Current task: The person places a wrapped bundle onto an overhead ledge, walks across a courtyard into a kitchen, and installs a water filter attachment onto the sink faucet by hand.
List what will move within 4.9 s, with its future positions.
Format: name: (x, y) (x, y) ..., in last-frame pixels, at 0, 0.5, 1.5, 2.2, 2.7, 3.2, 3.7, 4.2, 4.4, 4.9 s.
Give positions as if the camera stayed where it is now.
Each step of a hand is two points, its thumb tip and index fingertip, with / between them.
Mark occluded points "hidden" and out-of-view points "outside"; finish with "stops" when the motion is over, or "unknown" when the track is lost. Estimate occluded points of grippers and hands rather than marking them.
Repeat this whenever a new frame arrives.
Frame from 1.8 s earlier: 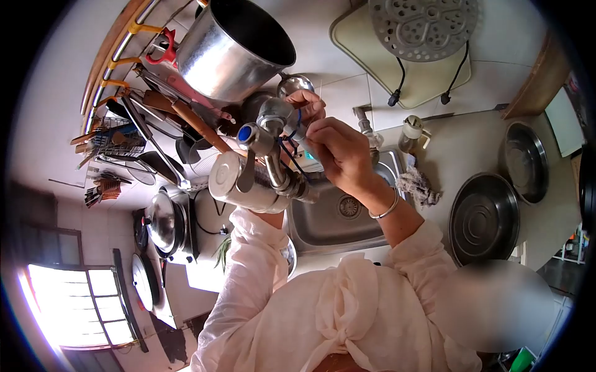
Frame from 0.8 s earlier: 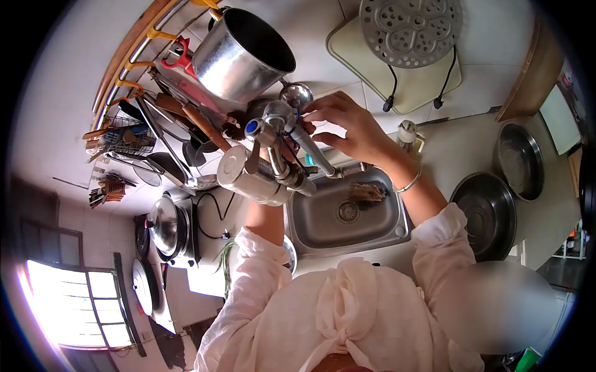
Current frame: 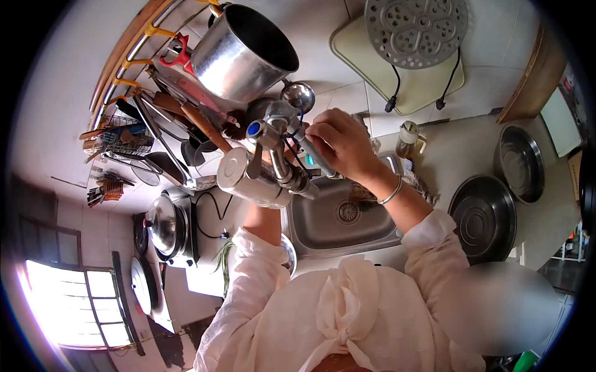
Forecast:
left hand: (266, 126)/(284, 114) (267, 124)/(283, 113) (266, 122)/(287, 110) (272, 128)/(292, 111) (268, 131)/(291, 109) (255, 128)/(266, 110) (246, 117)/(248, 111) (258, 108)/(261, 101) (258, 109)/(261, 101) (231, 147)/(235, 138)
right hand: (313, 139)/(314, 134) (307, 119)/(309, 114) (315, 114)/(308, 105) (338, 114)/(327, 116) (343, 153)/(337, 149) (328, 134)/(318, 128) (330, 111)/(321, 104) (286, 111)/(272, 101) (294, 105)/(284, 98) (323, 134)/(315, 133)

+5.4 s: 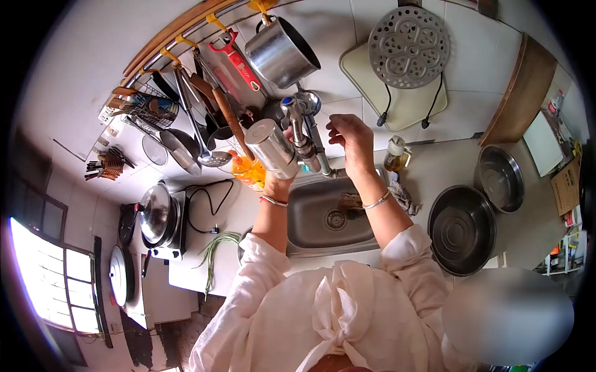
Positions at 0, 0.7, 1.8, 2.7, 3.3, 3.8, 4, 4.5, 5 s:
blue wire: (309, 122) (310, 119) (305, 122) (302, 120) (306, 129) (310, 134) (309, 126) (306, 131) (309, 121)
left hand: (280, 141)/(292, 131) (243, 126)/(244, 114) (301, 94)/(294, 94) (260, 204)/(263, 200) (314, 149)/(296, 129) (299, 135)/(291, 125) (293, 133)/(292, 122) (286, 122)/(293, 121) (297, 109)/(311, 110)
right hand: (336, 119)/(332, 120) (322, 87)/(319, 88) (320, 123)/(316, 116) (336, 147)/(335, 147) (328, 139)/(326, 144) (325, 140)/(326, 144) (318, 145)/(318, 145) (336, 124)/(334, 126) (322, 108)/(325, 107)

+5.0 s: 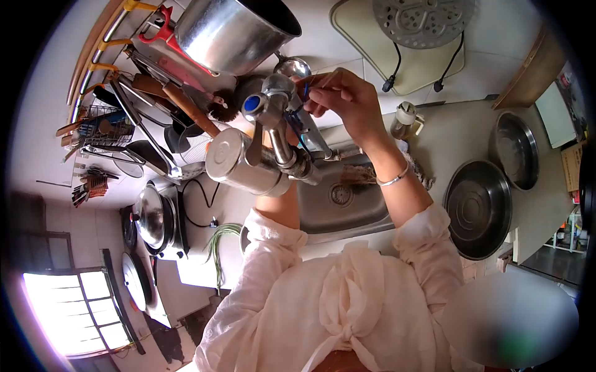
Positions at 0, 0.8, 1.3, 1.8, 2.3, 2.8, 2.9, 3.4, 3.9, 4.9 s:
left hand: (277, 95)/(298, 92) (274, 109)/(290, 91) (273, 110)/(289, 89) (276, 119)/(293, 92) (275, 118)/(290, 101) (287, 120)/(281, 104) (293, 129)/(289, 114) (306, 136)/(327, 128) (307, 120)/(315, 112) (319, 123)/(323, 116)
right hand: (313, 92)/(317, 90) (336, 99)/(333, 93) (336, 110)/(344, 92) (357, 126)/(361, 112) (306, 102)/(304, 111) (305, 100)/(308, 104) (303, 100)/(307, 102) (303, 96)/(304, 100) (316, 92)/(313, 95) (301, 71)/(302, 71)

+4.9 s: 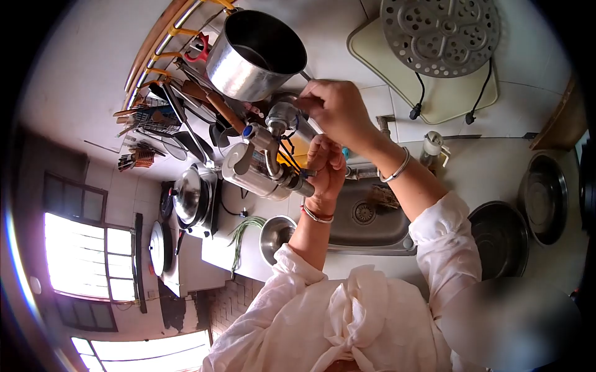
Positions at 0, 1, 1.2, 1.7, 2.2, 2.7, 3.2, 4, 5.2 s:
left hand: (321, 145)/(326, 140) (331, 116)/(339, 94) (359, 162)/(369, 150) (218, 220)/(228, 215) (247, 112)/(272, 109) (295, 98)/(310, 102) (304, 101)/(309, 100) (297, 106)/(310, 101) (296, 128)/(314, 117)
right hand: (302, 102)/(305, 101) (300, 150)/(298, 140) (346, 158)/(344, 141) (314, 130)/(311, 123) (313, 105)/(309, 100) (319, 122)/(323, 98) (296, 142)/(298, 134) (317, 108)/(316, 108) (314, 154)/(305, 141)

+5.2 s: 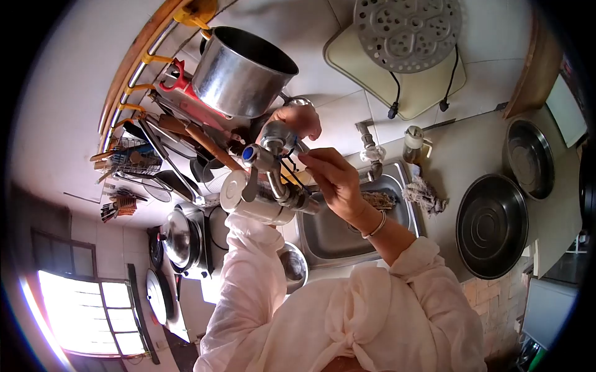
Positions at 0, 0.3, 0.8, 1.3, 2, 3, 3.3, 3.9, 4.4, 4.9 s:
left hand: (291, 145)/(306, 132) (292, 146)/(307, 132) (286, 145)/(301, 130) (290, 144)/(305, 120) (288, 170)/(306, 128) (321, 244)/(327, 240) (319, 253)/(324, 250) (326, 260)/(331, 255) (332, 263)/(338, 259) (334, 266)/(340, 263)
right hand: (312, 168)/(302, 156) (314, 163)/(306, 159) (309, 160)/(308, 165) (309, 166)/(305, 168) (308, 160)/(310, 169) (297, 159)/(299, 141) (296, 159)/(294, 139) (307, 166)/(304, 147) (302, 163)/(299, 148) (309, 168)/(307, 155)

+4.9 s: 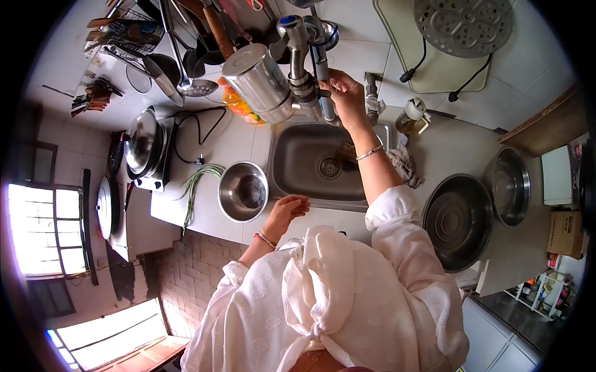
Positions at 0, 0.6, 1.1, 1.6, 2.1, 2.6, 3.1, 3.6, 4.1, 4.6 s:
left hand: (299, 200)/(306, 199) (292, 215)/(297, 213) (287, 212)/(293, 211) (285, 214)/(292, 212) (292, 213)/(299, 211) (287, 219)/(293, 218) (295, 206)/(301, 205) (335, 140)/(337, 122) (337, 128)/(339, 122) (327, 130)/(329, 125)
right hand: (318, 83)/(320, 71) (324, 113)/(328, 106) (356, 126)/(359, 116) (392, 185)/(395, 179) (344, 145)/(355, 125) (327, 120)/(336, 98) (337, 125)/(347, 108) (339, 125)/(338, 124) (344, 127)/(344, 126) (352, 127)/(353, 121)

